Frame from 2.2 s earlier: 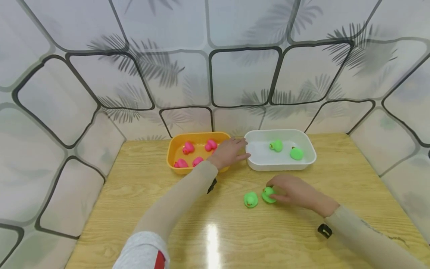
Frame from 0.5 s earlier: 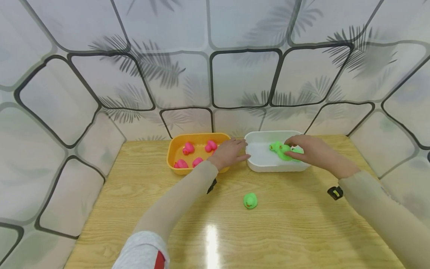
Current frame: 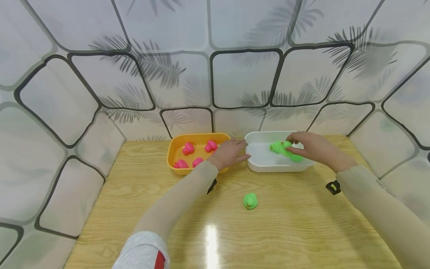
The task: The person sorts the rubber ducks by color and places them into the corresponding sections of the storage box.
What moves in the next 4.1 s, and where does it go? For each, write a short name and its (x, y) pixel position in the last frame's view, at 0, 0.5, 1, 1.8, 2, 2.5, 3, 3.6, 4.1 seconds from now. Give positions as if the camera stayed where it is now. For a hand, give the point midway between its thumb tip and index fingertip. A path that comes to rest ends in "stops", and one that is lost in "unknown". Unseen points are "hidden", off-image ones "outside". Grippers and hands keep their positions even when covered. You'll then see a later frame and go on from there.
green rubber duck: (286, 148) (258, 159) stops
right hand: (286, 148) (288, 150) (282, 160) (274, 174) (272, 177) (267, 184) (261, 192) (259, 197) (259, 199)

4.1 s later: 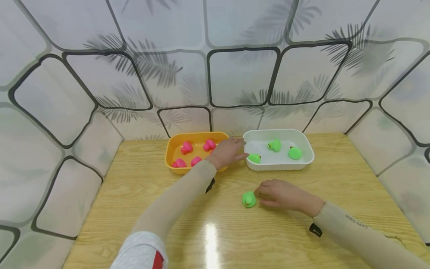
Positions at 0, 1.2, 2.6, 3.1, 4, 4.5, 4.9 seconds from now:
green rubber duck: (249, 199) (248, 200) (268, 180) (277, 162) (285, 141) (284, 146) (265, 161)
right hand: (257, 198) (248, 200) (268, 180) (277, 163) (284, 143) (284, 146) (285, 149)

